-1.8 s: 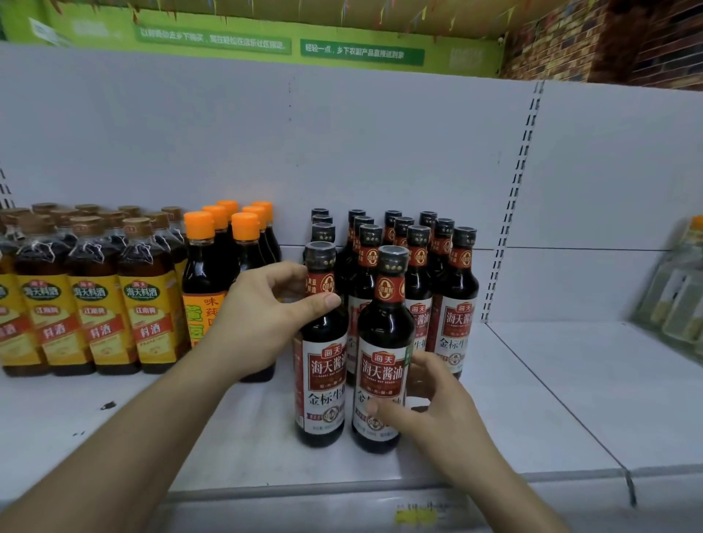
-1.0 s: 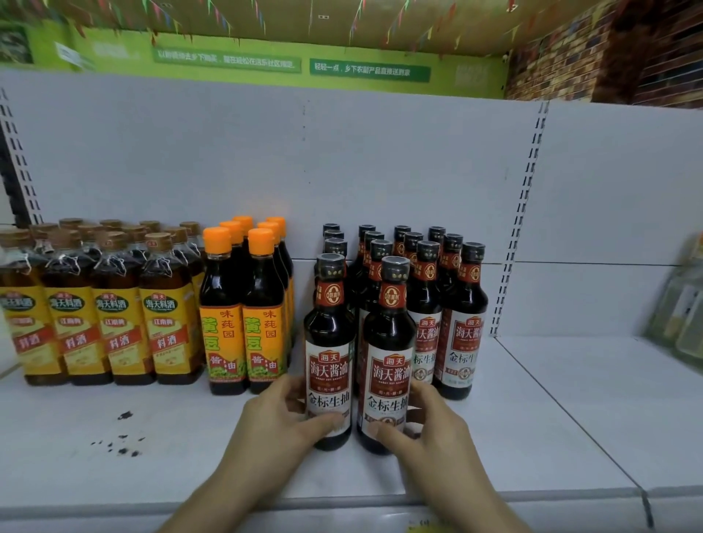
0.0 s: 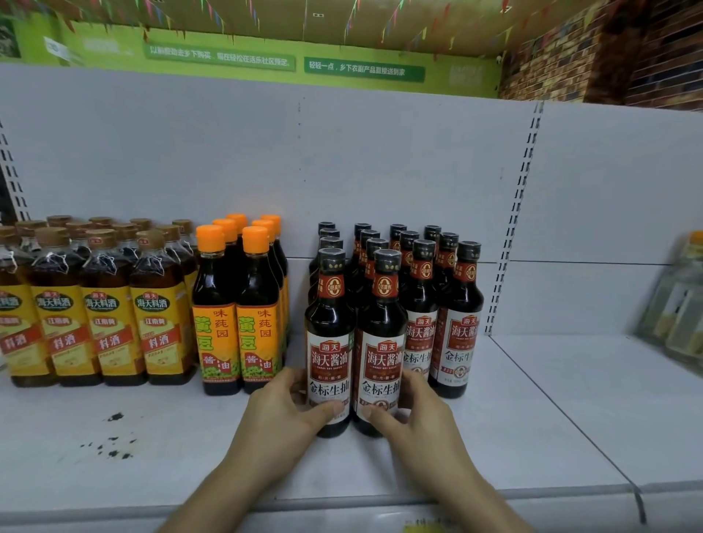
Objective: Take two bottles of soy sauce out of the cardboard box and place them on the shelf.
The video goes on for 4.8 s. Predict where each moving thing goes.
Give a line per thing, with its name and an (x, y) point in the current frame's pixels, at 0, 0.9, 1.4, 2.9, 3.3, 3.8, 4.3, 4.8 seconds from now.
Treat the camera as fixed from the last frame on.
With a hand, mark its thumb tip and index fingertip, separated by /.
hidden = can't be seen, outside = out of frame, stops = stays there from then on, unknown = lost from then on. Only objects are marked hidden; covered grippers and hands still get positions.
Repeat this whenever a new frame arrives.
left hand: (342, 405)/(318, 370) (321, 425)/(312, 402) (456, 507)/(442, 466) outside outside outside outside outside
right hand: (364, 408)/(382, 368) (411, 414)/(422, 405) (542, 502)/(545, 489) unknown

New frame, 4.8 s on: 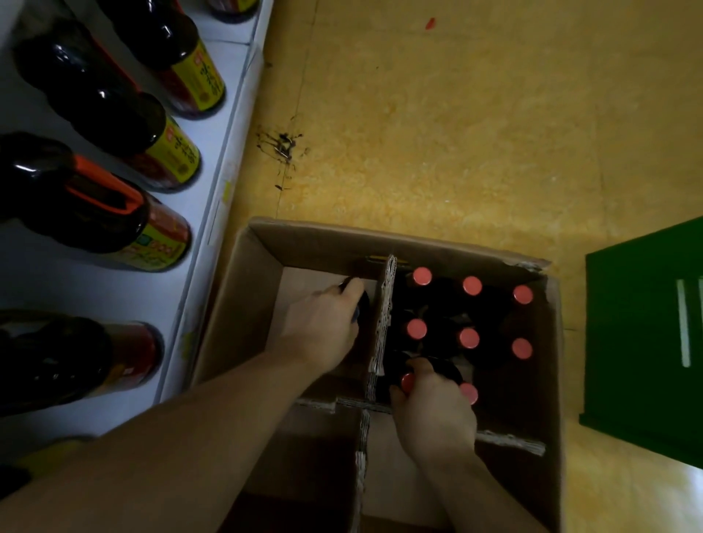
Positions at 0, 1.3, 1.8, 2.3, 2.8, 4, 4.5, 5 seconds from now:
black-capped soy sauce bottle with white label: (358, 299) (366, 400) (377, 460) hidden hidden hidden hidden hidden
red-capped soy sauce bottle with red label: (408, 384) (438, 412) (558, 472) hidden hidden hidden hidden hidden
left hand: (358, 314)/(360, 287) (384, 410)/(372, 392) (412, 470)/(373, 463) unknown
right hand: (396, 378)/(408, 355) (419, 414)/(430, 381) (521, 474)/(539, 437) unknown

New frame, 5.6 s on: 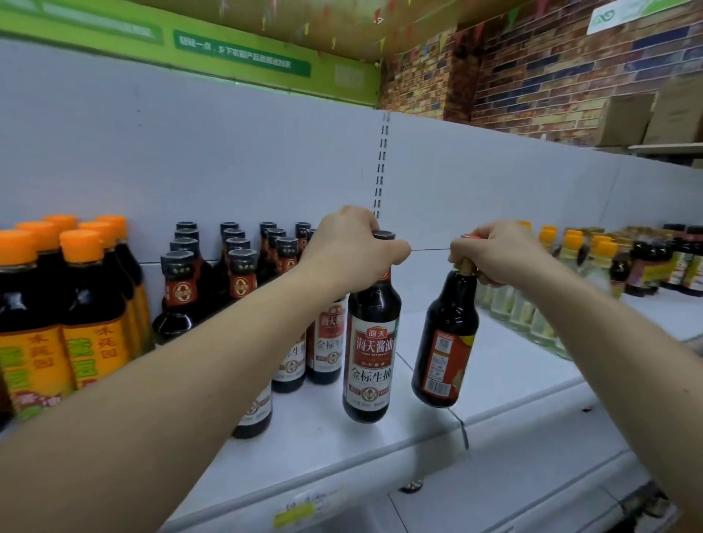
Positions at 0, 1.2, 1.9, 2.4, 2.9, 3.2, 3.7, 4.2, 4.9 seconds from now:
black-capped soy sauce bottle with white label: (372, 330) (321, 338) (324, 339) (299, 336) (292, 337) stops
red-capped soy sauce bottle with red label: (448, 327) (382, 309) (386, 308) (386, 308) (386, 308) (386, 308) (384, 307) (374, 303) (364, 286)
left hand: (401, 246)/(380, 250) (341, 262)/(315, 268) (342, 270)/(321, 261) (274, 395)/(267, 409) (293, 399)/(285, 409) (312, 401)/(310, 409) (356, 403)/(360, 398) (357, 405)/(354, 407) (347, 412)/(346, 404)
right hand: (451, 253)/(455, 262) (387, 249)/(400, 237) (323, 386)/(322, 350) (308, 380)/(308, 348) (303, 384)/(306, 354) (387, 330)/(395, 334) (400, 346)/(382, 314) (376, 338)/(381, 305) (359, 316)/(372, 293)

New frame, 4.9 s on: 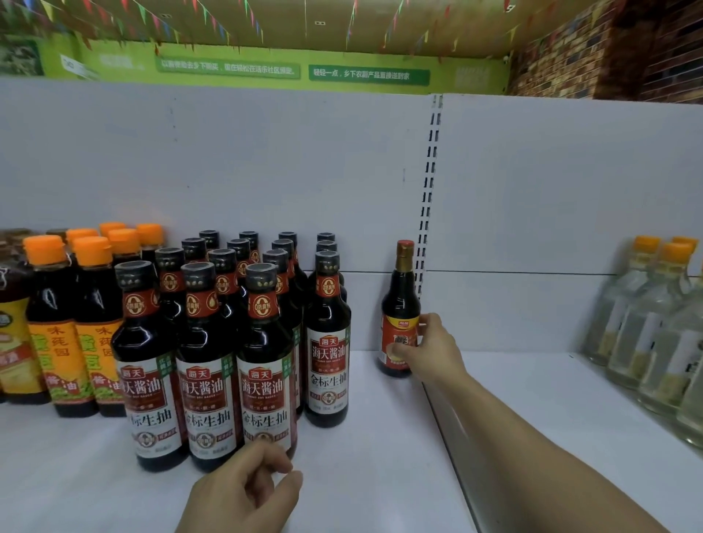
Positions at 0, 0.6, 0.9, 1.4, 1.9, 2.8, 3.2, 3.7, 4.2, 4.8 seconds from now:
left hand: (305, 481)/(297, 472) (295, 484)/(281, 484) (295, 485)/(283, 486) (344, 475)/(337, 470) (386, 455)/(376, 429) outside unknown
right hand: (388, 349)/(414, 322) (385, 342)/(412, 318) (385, 343)/(412, 322) (425, 356)/(443, 359) (476, 411)/(485, 420) outside unknown

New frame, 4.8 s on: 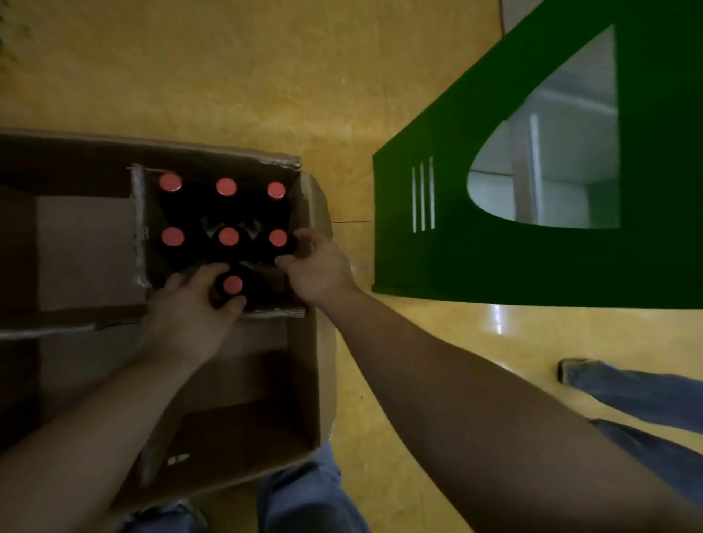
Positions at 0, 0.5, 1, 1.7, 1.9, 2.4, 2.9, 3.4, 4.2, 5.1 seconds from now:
red-capped soy sauce bottle with red label: (233, 287) (234, 285) (228, 288) (238, 288) (239, 288) (233, 290) (228, 300) (221, 320) (165, 366) hidden
red-capped soy sauce bottle with red label: (276, 241) (274, 240) (270, 277) (267, 280) (269, 282) (274, 287) (282, 295) (290, 308) (310, 342) hidden
left hand: (243, 297)/(226, 266) (247, 287)/(237, 272) (234, 290)/(223, 275) (243, 287)/(230, 270) (242, 291)/(230, 271) (243, 294)/(231, 277) (241, 307)/(232, 291) (235, 333)/(228, 310) (194, 379)/(154, 382) unknown
right hand: (279, 257)/(295, 232) (262, 249)/(274, 229) (272, 275)/(278, 260) (273, 282)/(278, 258) (271, 286)/(278, 263) (278, 292)/(289, 270) (286, 302)/(296, 281) (296, 315)/(309, 286) (320, 339)/(340, 318) unknown

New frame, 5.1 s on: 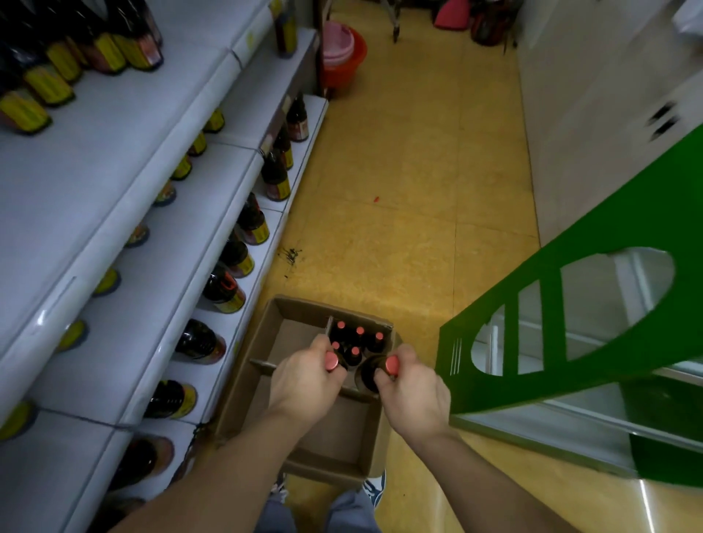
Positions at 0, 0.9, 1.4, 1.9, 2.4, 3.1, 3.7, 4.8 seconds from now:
red-capped soy sauce bottle with red label: (333, 364) (302, 386) (218, 292) (13, 212) hidden hidden hidden hidden
red-capped soy sauce bottle with red label: (377, 373) (370, 380) (302, 283) (136, 175) outside hidden hidden hidden
left hand: (342, 362)/(330, 358) (312, 329)/(284, 330) (232, 222)/(197, 221) (18, 98)/outside unknown
right hand: (380, 366)/(389, 362) (370, 329)/(387, 326) (302, 206)/(330, 206) (105, 57)/(146, 50) unknown

